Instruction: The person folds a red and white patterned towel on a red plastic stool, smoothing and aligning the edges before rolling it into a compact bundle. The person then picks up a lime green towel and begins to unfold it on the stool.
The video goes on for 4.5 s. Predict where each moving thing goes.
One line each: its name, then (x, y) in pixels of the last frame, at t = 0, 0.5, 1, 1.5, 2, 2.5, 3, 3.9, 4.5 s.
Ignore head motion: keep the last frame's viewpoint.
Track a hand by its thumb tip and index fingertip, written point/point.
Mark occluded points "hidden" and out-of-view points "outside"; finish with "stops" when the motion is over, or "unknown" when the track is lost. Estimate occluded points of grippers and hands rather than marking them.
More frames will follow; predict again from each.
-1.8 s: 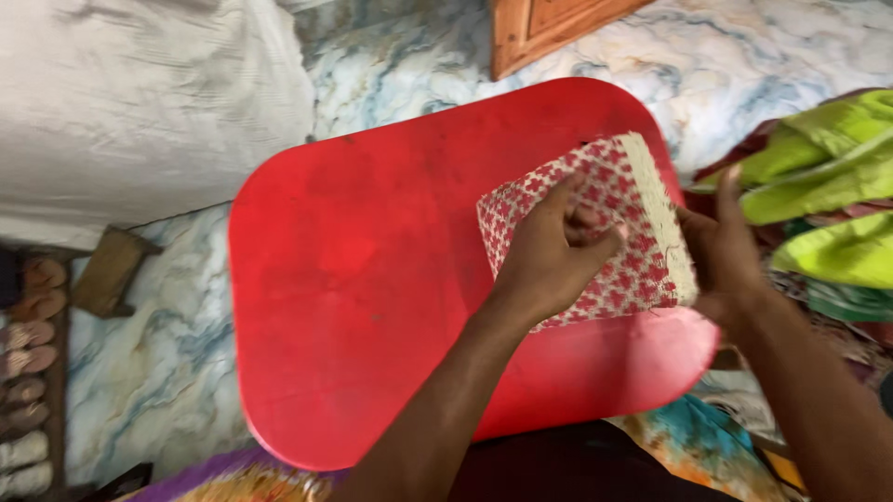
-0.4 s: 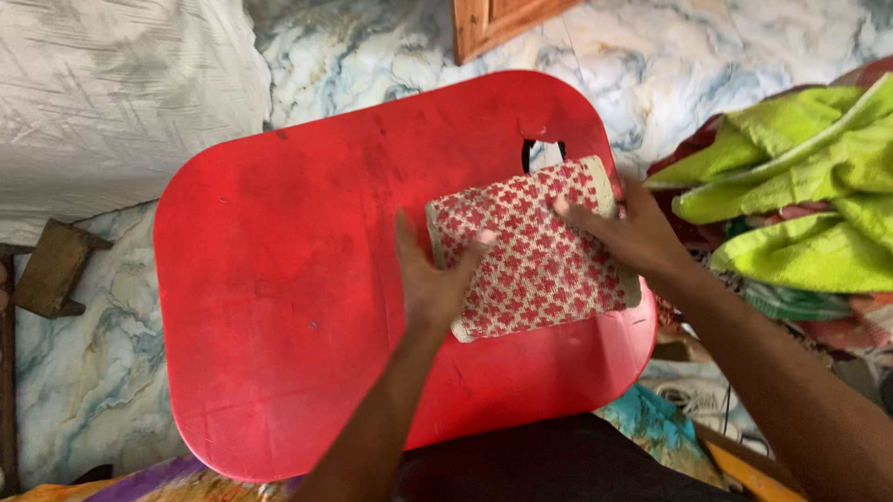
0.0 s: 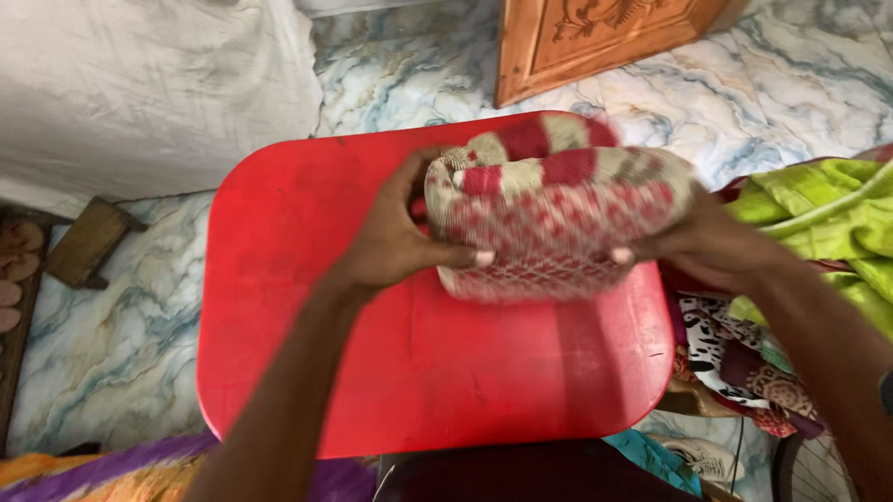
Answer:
red and white patterned towel: (553, 212) (518, 307) (518, 317) (529, 314) (529, 338) (539, 353) (550, 341) (550, 339) (528, 349)
left hand: (478, 258)/(457, 159) (518, 312)/(471, 219) (546, 241)/(519, 215) (577, 218)/(562, 208) (582, 284)/(586, 263) (526, 328)/(550, 276) (520, 309)/(514, 265) (528, 292)/(498, 262) (493, 282)/(486, 253)
right hand: (620, 253)/(619, 172) (601, 259)/(600, 258) (560, 317)/(587, 294) (569, 352)/(598, 359) (608, 370)/(627, 382) (611, 331)/(630, 339) (597, 317)/(612, 292) (601, 305)/(622, 303) (555, 293)/(556, 263)

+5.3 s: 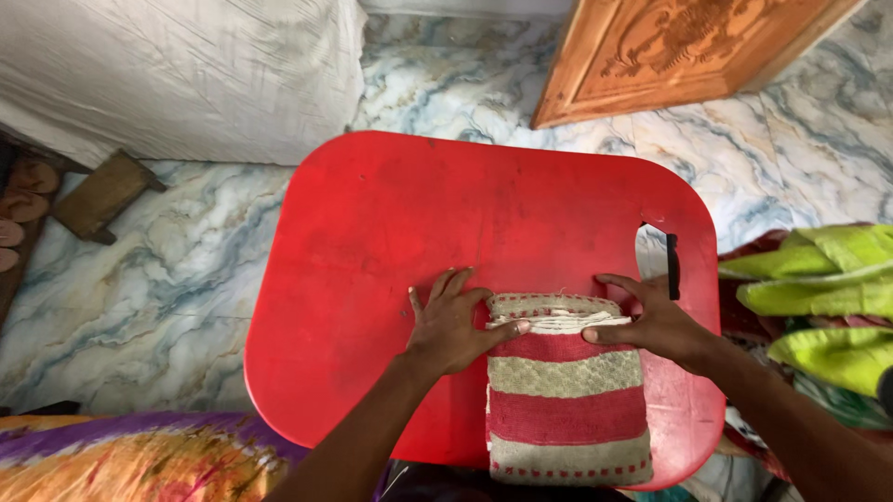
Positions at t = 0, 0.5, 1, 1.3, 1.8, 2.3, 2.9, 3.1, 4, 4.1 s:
red and white patterned towel: (567, 388) (565, 405) (575, 414) (569, 420) (442, 410) (296, 422) (309, 467) outside outside outside
left hand: (528, 334)/(489, 309) (529, 351)/(486, 307) (533, 361)/(484, 323) (520, 366)/(473, 348) (303, 429)/(325, 427) outside/(265, 400) outside/(281, 470) outside outside outside
right hand: (582, 332)/(600, 278) (587, 349)/(598, 288) (589, 356)/(586, 291) (565, 361)/(570, 309) (430, 348)/(428, 318) outside/(336, 484) (298, 429)/(319, 381) (289, 501)/(315, 417) outside outside

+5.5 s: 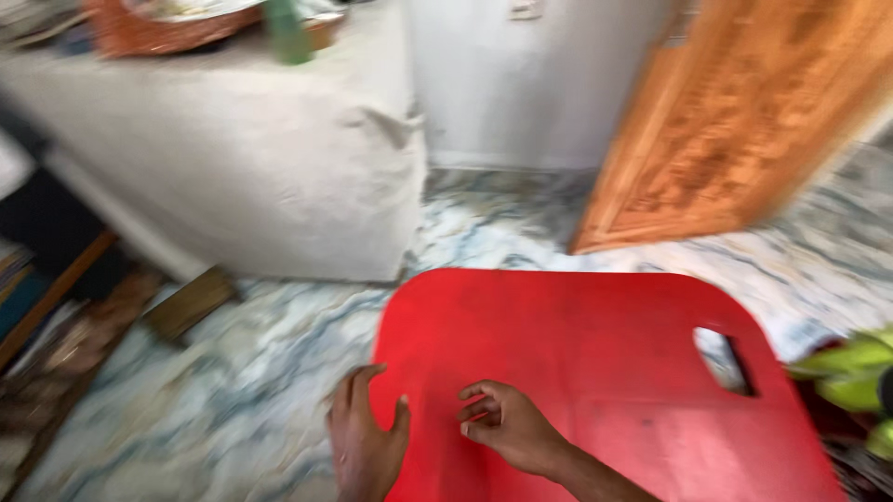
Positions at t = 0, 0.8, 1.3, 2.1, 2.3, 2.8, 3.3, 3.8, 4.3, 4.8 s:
lime green towel: (854, 379) (854, 379) (854, 379) outside outside (875, 206) (571, 315) (566, 353) (578, 314) (558, 321)
left hand: (401, 400)/(381, 364) (667, 343)/(666, 309) (870, 393)/(866, 374) outside outside (718, 176)/(766, 169) (477, 310)/(478, 306) (577, 292)/(540, 236) (567, 295)/(537, 281) (566, 297)/(544, 288)
right hand: (467, 428)/(461, 400) (676, 371)/(675, 335) (858, 415)/(869, 382) outside outside outside (656, 384)/(623, 364) (656, 273)/(654, 285) (585, 138)/(583, 122) (609, 289)/(618, 305)

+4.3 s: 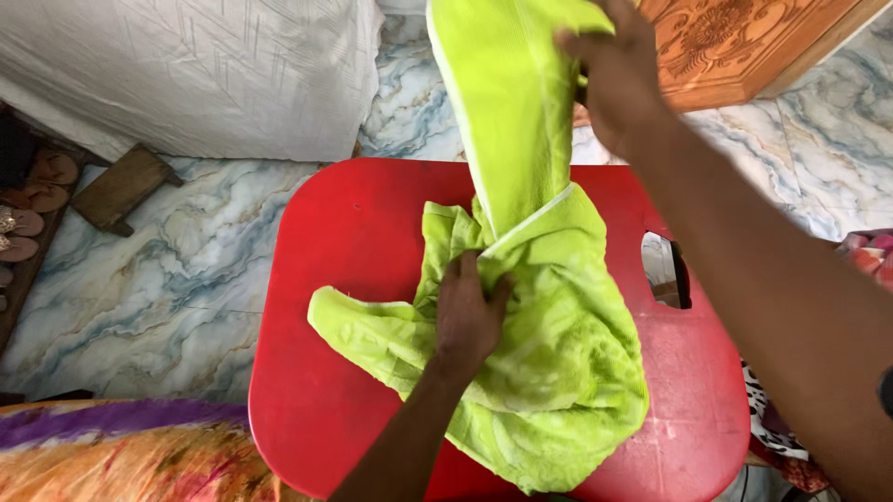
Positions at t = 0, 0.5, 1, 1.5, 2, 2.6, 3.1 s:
lime green towel: (523, 300) (502, 299) (503, 299) (505, 269) (519, 282) (576, 307) (530, 303)
left hand: (515, 273)/(484, 249) (514, 276)/(496, 255) (480, 270)/(447, 244) (427, 268)/(373, 242) (456, 292)/(402, 260) (480, 343)/(432, 318) (500, 221)/(522, 241)
right hand: (569, 46)/(572, 14) (571, 267)/(583, 280) (569, 348)/(570, 286) (620, 259)/(603, 229) (552, 340)/(562, 277) (696, 315)/(681, 274) (593, 333)/(581, 264)

